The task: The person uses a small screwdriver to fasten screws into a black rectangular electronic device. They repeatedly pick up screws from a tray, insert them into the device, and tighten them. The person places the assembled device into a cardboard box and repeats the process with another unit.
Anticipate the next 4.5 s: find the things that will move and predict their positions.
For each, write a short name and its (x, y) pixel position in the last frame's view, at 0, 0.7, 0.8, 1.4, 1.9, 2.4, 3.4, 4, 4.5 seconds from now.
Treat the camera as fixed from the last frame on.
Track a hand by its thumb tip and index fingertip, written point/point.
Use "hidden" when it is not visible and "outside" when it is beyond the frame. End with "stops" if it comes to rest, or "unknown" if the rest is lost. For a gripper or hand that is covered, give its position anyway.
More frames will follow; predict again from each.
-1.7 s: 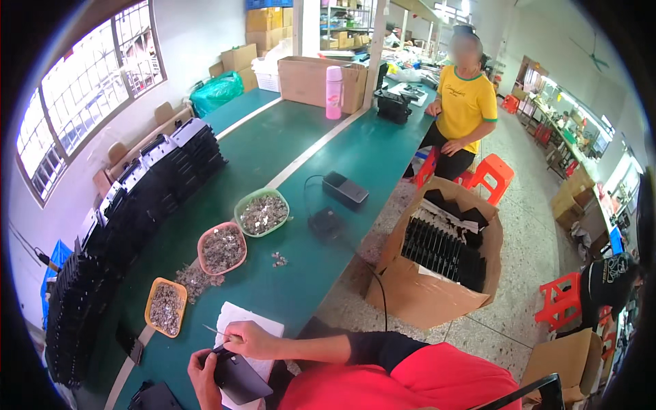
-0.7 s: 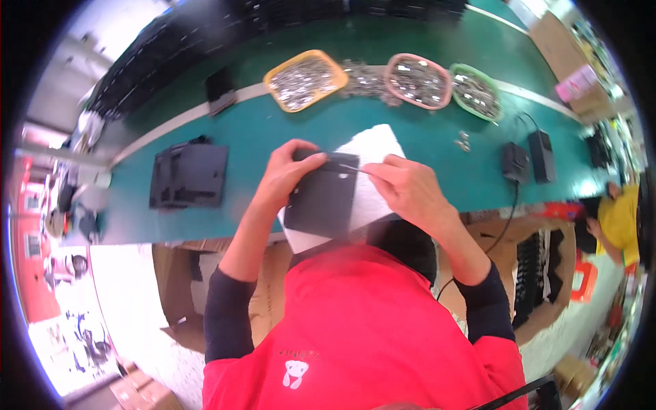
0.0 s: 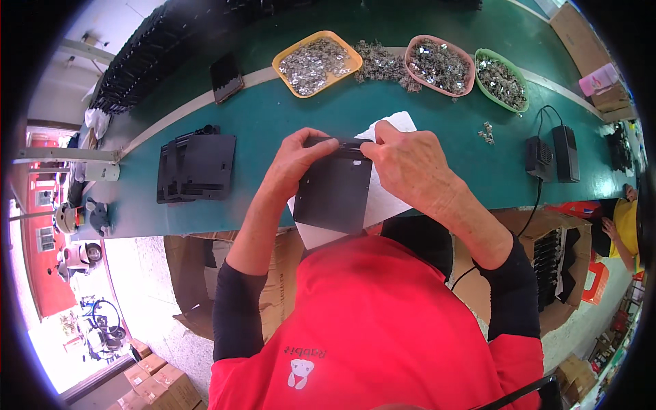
black rectangular plastic device: (334, 187) (333, 185) (333, 186) (339, 190) (338, 190) (338, 189) (349, 190) stops
small yellow-handled screwdriver: (366, 150) (360, 144) (359, 146) (369, 152) (364, 153) (363, 153) (407, 135) (365, 130) (367, 132)
left hand: (336, 142)/(331, 141) (337, 140)/(330, 141) (337, 140)/(329, 142) (341, 145)/(336, 145) (336, 142)/(334, 143) (337, 140)/(334, 143) (348, 152)/(337, 144) (341, 89)/(337, 76) (336, 74)/(334, 72)
right hand: (377, 159)/(378, 161) (371, 162)/(371, 157) (371, 160)/(372, 156) (390, 163)/(382, 159) (385, 165)/(370, 156) (382, 165)/(369, 152) (404, 134)/(400, 128) (379, 144)/(381, 143) (378, 142)/(382, 143)

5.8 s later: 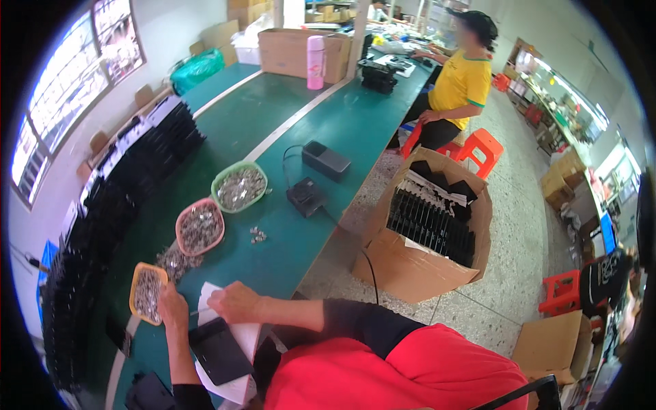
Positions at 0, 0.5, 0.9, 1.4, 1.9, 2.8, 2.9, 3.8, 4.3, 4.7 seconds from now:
small yellow-handled screwdriver: (207, 309) (220, 278) (197, 299) (194, 302) (211, 305) (220, 306) (220, 307) (216, 309) (228, 270) (220, 282)
left hand: (174, 293)/(174, 289) (184, 297)/(183, 293) (196, 321)/(193, 316) (185, 328)/(183, 325) (191, 332)/(190, 327) (162, 285)/(163, 281) (160, 285)/(162, 279) (169, 288)/(168, 290) (166, 276)/(162, 274) (158, 266)/(156, 262)
right hand: (222, 310)/(222, 306) (214, 287)/(213, 283) (194, 314)/(197, 313) (193, 314)/(194, 311) (212, 316)/(212, 311) (222, 309)/(222, 306) (223, 309)/(222, 308) (221, 311)/(223, 310) (227, 282)/(228, 280) (230, 285)/(227, 281)

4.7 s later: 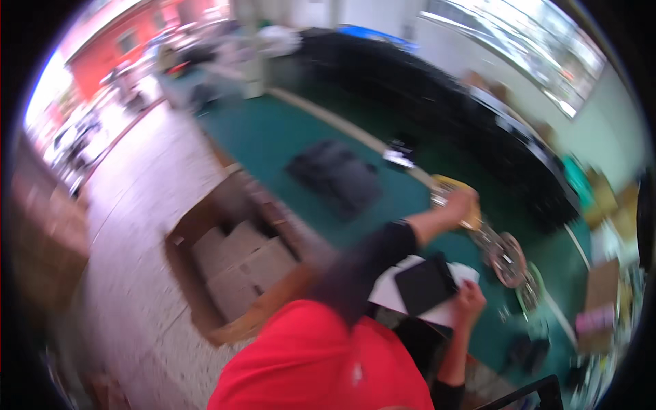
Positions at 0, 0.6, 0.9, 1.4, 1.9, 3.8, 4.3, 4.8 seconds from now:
small yellow-handled screwdriver: (465, 276) (450, 265) (455, 264) (464, 262) hidden hidden (460, 269) (445, 273)
left hand: (468, 207)/(469, 204) (442, 187)/(446, 186) (445, 189)/(450, 187) (445, 229)/(447, 230) (430, 222)/(432, 223) (453, 291)/(458, 291) (428, 255)/(429, 252) (431, 274)/(435, 270)
right hand: (464, 286)/(464, 281) (447, 274)/(445, 273) (444, 266)/(442, 268) (460, 265)/(460, 263) (467, 273)/(466, 274) (462, 296)/(459, 303) (455, 277)/(447, 273) (440, 278)/(433, 279)

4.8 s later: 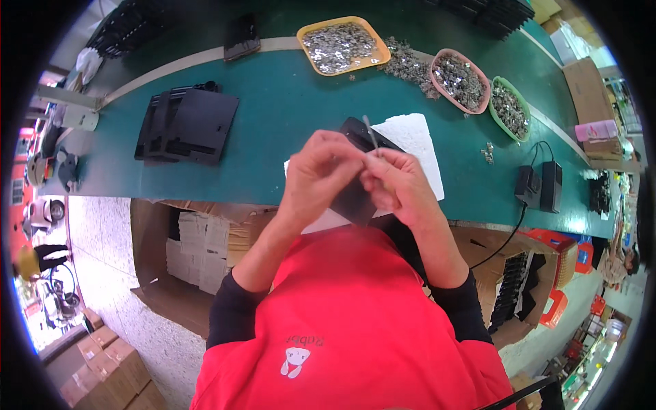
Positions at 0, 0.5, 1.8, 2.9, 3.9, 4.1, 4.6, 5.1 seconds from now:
black rectangular plastic device: (359, 169) (359, 169) (354, 177) (348, 179) (368, 160) (360, 165) (340, 177) (340, 179)
small yellow-handled screwdriver: (375, 147) (374, 165) (402, 144) (403, 161) (421, 137) (408, 140) (369, 150) (360, 145)
left hand: (353, 160)/(355, 153) (348, 183)/(353, 170) (336, 135)/(331, 134) (336, 137)/(327, 136) (357, 125)/(351, 117) (349, 123)/(343, 117) (337, 134)/(336, 134) (335, 133)/(334, 137)
right hand: (371, 158)/(363, 163) (365, 172)/(360, 179) (389, 158)/(399, 154) (386, 162)/(399, 158) (404, 138)/(409, 136) (414, 134)/(412, 124) (386, 160)/(382, 159) (372, 157)/(373, 156)

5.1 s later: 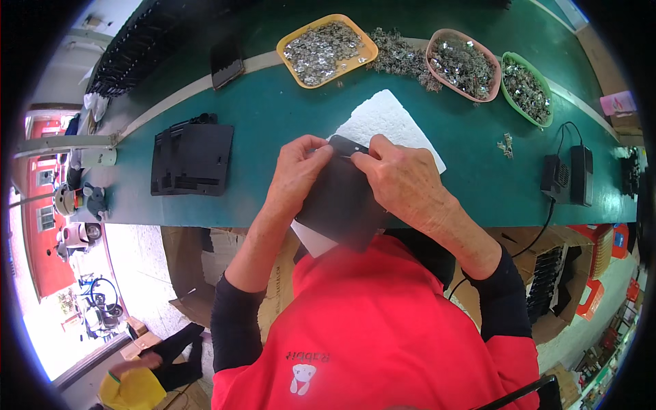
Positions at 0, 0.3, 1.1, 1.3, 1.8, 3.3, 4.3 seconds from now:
black rectangular plastic device: (343, 193) (341, 193) (341, 191) (342, 191) (343, 192) (352, 196) (326, 137)
small yellow-handled screwdriver: (354, 158) (352, 157) (354, 155) (353, 157) (359, 159) hidden (426, 132)
white foam pad: (364, 172) (364, 172) (364, 172) (364, 172) (364, 172) (364, 172) (346, 131)
left hand: (329, 148)/(332, 149) (330, 147)/(331, 148) (331, 144)/(331, 146) (333, 145)/(331, 148) (332, 147)/(330, 148) (335, 151)/(338, 150) (349, 175)/(360, 160)
right hand: (369, 169)/(370, 168) (363, 168)/(368, 166) (370, 167)/(367, 164) (368, 169)/(368, 168) (376, 171)/(374, 168) (367, 181)/(365, 179) (428, 140)/(422, 142)

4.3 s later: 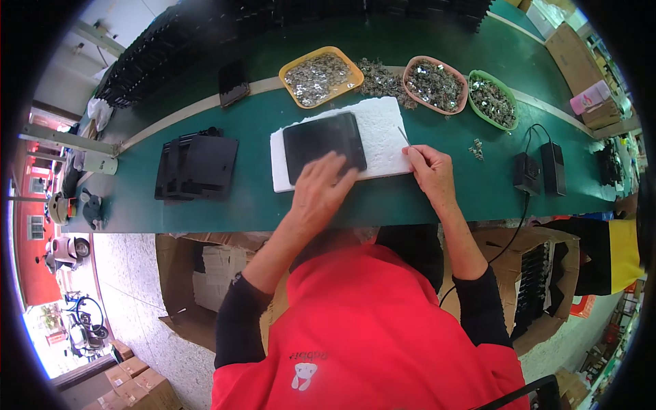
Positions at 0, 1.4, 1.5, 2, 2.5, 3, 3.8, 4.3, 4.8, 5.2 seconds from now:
small yellow-handled screwdriver: (408, 145) (372, 168) (373, 169) (370, 173) (417, 141) (408, 159) (370, 94) (375, 110) (402, 121) (400, 124)
left hand: (343, 179)/(353, 166) (355, 172)/(353, 162) (354, 172)/(353, 163) (351, 173)/(351, 166) (360, 178)/(346, 142) (364, 180)/(349, 141) (369, 179)/(355, 141) (370, 177)/(355, 139) (312, 135)/(309, 129) (252, 77)/(227, 80)
right hand: (410, 151)/(405, 153) (381, 169)/(377, 170) (381, 172)/(377, 169) (382, 181)/(373, 170) (403, 146)/(395, 137) (386, 159)/(385, 145) (355, 102)/(364, 105) (358, 114)/(363, 116) (383, 121)/(385, 126) (382, 125)/(383, 132)

